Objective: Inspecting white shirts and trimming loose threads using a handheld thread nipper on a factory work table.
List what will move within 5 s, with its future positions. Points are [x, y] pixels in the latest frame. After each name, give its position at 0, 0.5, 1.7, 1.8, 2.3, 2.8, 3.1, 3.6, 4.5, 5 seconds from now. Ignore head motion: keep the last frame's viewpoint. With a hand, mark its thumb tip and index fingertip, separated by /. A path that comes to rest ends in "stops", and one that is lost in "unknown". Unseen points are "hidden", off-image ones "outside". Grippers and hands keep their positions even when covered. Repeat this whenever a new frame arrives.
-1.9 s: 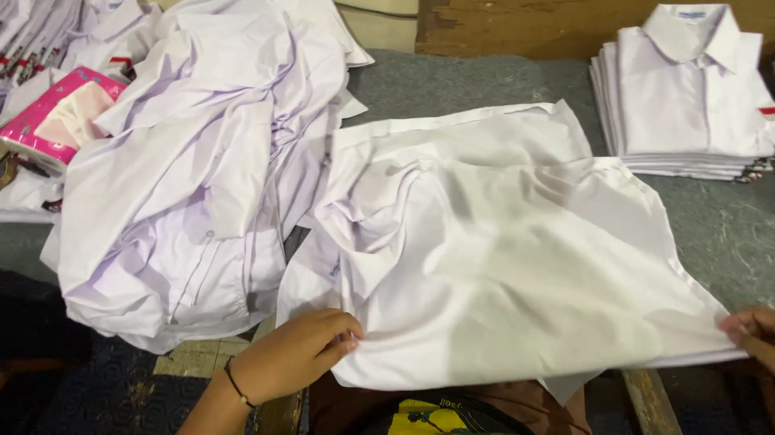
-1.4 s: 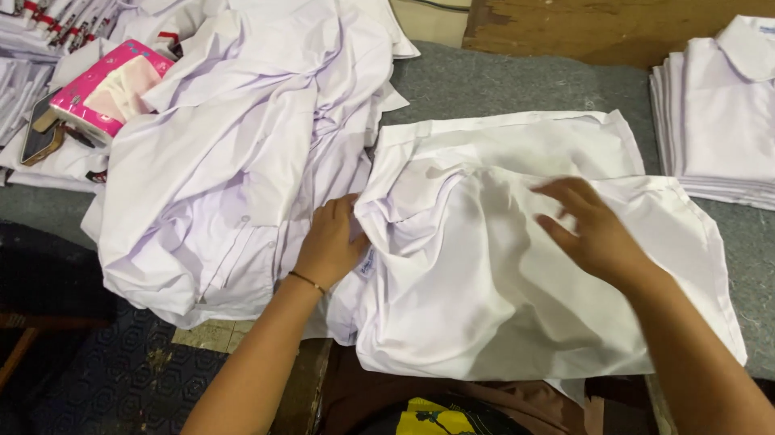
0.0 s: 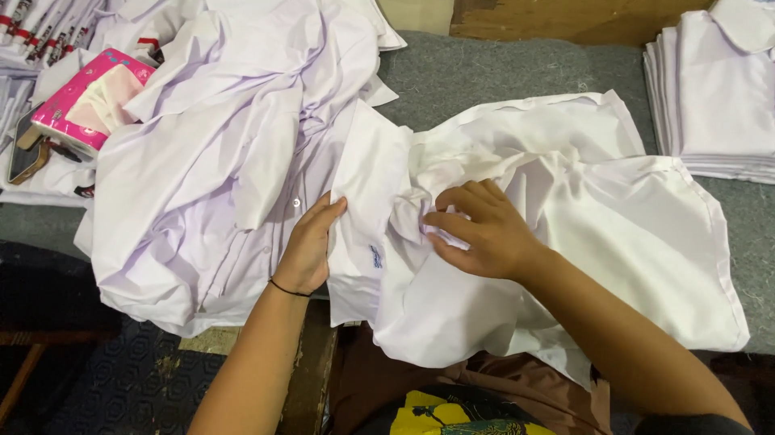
white collared shirt: [521, 236] [509, 238] [471, 238] [474, 239] [467, 227] [474, 220] [471, 221] [474, 223] [506, 224] [512, 224]
left hand: [333, 204]/[343, 190] [315, 218]/[323, 203] [323, 230]/[311, 207] [324, 230]/[316, 212] [324, 222]/[320, 216] [317, 218]/[316, 214] [318, 218]/[316, 213] [321, 217]/[320, 210] [346, 201]/[324, 183] [383, 211]/[383, 186]
right hand: [432, 232]/[425, 223] [412, 225]/[418, 232] [350, 231]/[348, 220] [351, 228]/[352, 223] [350, 215]/[347, 217] [361, 218]/[367, 211] [362, 204]/[368, 210] [362, 210]/[368, 212] [478, 182]/[473, 157] [673, 165]/[670, 154]

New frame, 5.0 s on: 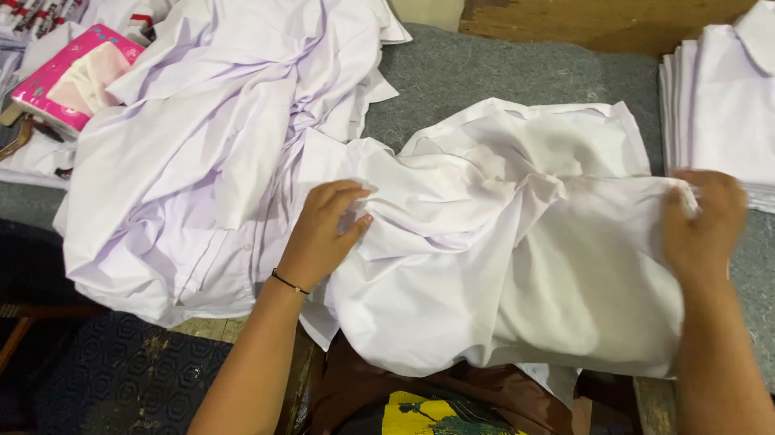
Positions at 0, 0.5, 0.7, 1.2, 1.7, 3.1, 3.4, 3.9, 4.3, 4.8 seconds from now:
white collared shirt: [503, 242] [523, 251] [529, 253] [561, 250] [577, 243] [566, 215] stops
black and pink thread nipper: hidden hidden hidden [726, 275] outside [556, 139] [556, 139] [556, 139] [555, 138] [561, 136]
left hand: [368, 220]/[369, 193] [375, 214]/[375, 206] [386, 200]/[386, 195] [494, 158]/[493, 151] [545, 140]/[541, 140] [536, 141]/[532, 136] stops
right hand: [677, 191]/[675, 179] [693, 245]/[705, 226] [695, 258]/[696, 241] [700, 270]/[707, 287] outside [567, 142]/[559, 131] [566, 142]/[558, 132] [565, 141]/[559, 134] [566, 139]/[560, 132] [570, 135]/[563, 130]

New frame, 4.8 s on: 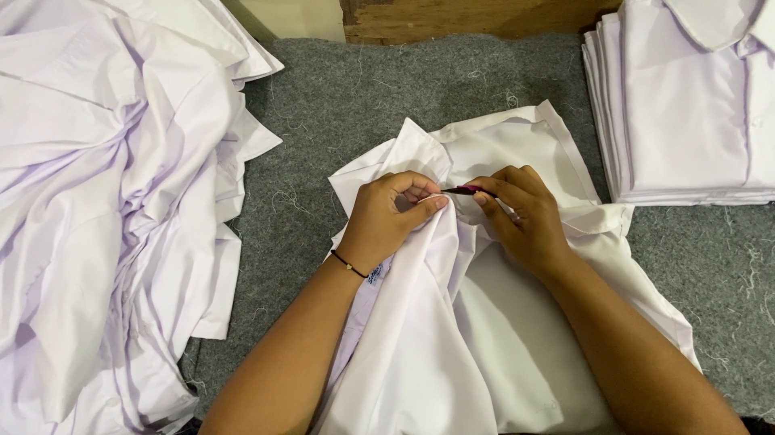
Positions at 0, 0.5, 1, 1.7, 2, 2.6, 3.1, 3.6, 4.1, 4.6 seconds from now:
white collared shirt: [490, 288] [490, 288] [489, 288] [488, 288] [489, 289] [492, 290] [488, 296] [466, 294] [479, 298] [465, 317]
black and pink thread nipper: [469, 190] [470, 191] [470, 192] [470, 192] [479, 187] [494, 174] [488, 172] [481, 89] [459, 102] [459, 102]
left hand: [443, 202]/[438, 194] [442, 199]/[437, 193] [442, 199]/[437, 194] [442, 199]/[437, 193] [442, 199]/[437, 192] [394, 155]/[398, 164] [381, 163]/[375, 157] [387, 173]/[372, 159] [392, 190]/[371, 164] [337, 220]/[318, 195]
right hand: [478, 189]/[469, 181] [480, 191]/[469, 179] [479, 191]/[469, 182] [478, 190]/[471, 182] [486, 185]/[475, 177] [514, 177]/[488, 171] [504, 177]/[484, 170] [483, 105]/[482, 84] [515, 140]/[540, 106] [559, 214]/[613, 209]

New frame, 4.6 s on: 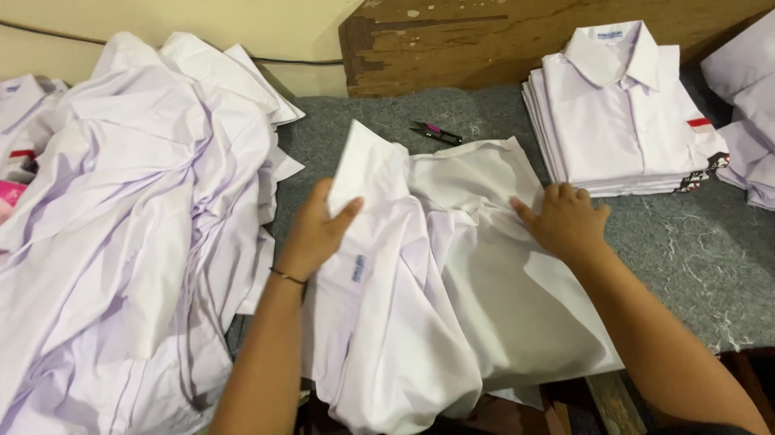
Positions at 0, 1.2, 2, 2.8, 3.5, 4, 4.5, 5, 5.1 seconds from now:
left hand: [358, 198]/[343, 188] [198, 180]/[180, 168] [424, 349]/[416, 299] [396, 360]/[385, 297] [402, 361]/[387, 296] unknown
right hand: [514, 197]/[555, 195] outside [550, 320]/[548, 302] [694, 271]/[683, 283] [513, 263]/[515, 253] [600, 246]/[600, 245] [576, 320]/[570, 314] [513, 349]/[515, 351] [530, 336]/[532, 340]

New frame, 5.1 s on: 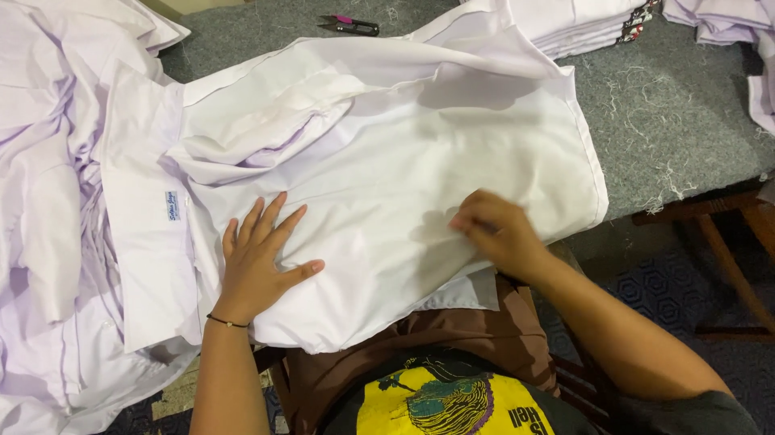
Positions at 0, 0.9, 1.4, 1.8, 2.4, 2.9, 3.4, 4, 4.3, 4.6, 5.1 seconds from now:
white collared shirt: [361, 181] [361, 181] [365, 185] [385, 195] [396, 220] [399, 214] [403, 215] [389, 196] [386, 167] [382, 159] [375, 147]
black and pink thread nipper: [350, 25] [350, 25] [350, 25] [350, 25] [350, 25] [350, 25] [350, 25] [350, 25] [346, 24] [348, 27] [366, 88]
left hand: [328, 265]/[305, 209] [319, 260]/[312, 220] [315, 272]/[316, 259] [339, 323]/[337, 325] [346, 390]/[347, 388] [260, 269]/[250, 231] [246, 251]/[247, 223] [321, 121]/[327, 120] [325, 100]/[331, 103] [323, 107]/[331, 110] [324, 100]/[331, 102]
right hand: [456, 219]/[458, 223] [595, 159]/[600, 156] [504, 229]/[503, 226] [595, 222]/[584, 221] [561, 292]/[569, 297] [496, 147]/[488, 126] [470, 133]/[469, 124] [355, 55]/[354, 49] [348, 33]/[347, 14] [342, 31]/[351, 19] [350, 71]/[338, 71]

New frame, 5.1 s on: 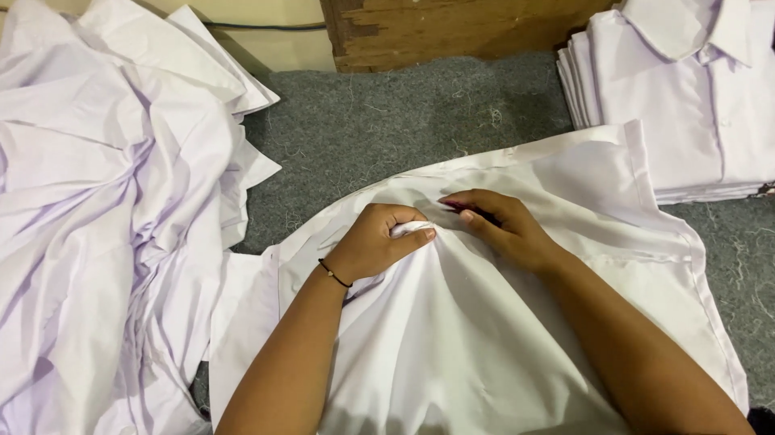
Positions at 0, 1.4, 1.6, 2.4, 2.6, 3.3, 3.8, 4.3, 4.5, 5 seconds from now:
black and pink thread nipper: [465, 209] [457, 222] [456, 222] [473, 197] [473, 194] [471, 195] [502, 229] [476, 267] [477, 261] [448, 249]
left hand: [427, 233]/[434, 235] [430, 240]/[437, 237] [432, 238]/[436, 238] [372, 174]/[400, 165] [333, 170]/[262, 133] [446, 277]/[456, 217] [437, 266]/[451, 236] [426, 275]/[442, 233] [426, 275]/[442, 230] [431, 283]/[434, 250]
right hand: [463, 206]/[445, 198] [452, 225]/[442, 211] [451, 225]/[443, 214] [470, 195]/[452, 189] [472, 192]/[454, 187] [477, 187]/[458, 190] [472, 262]/[472, 241] [456, 291]/[446, 275] [458, 276]/[452, 266] [428, 253]/[422, 240]

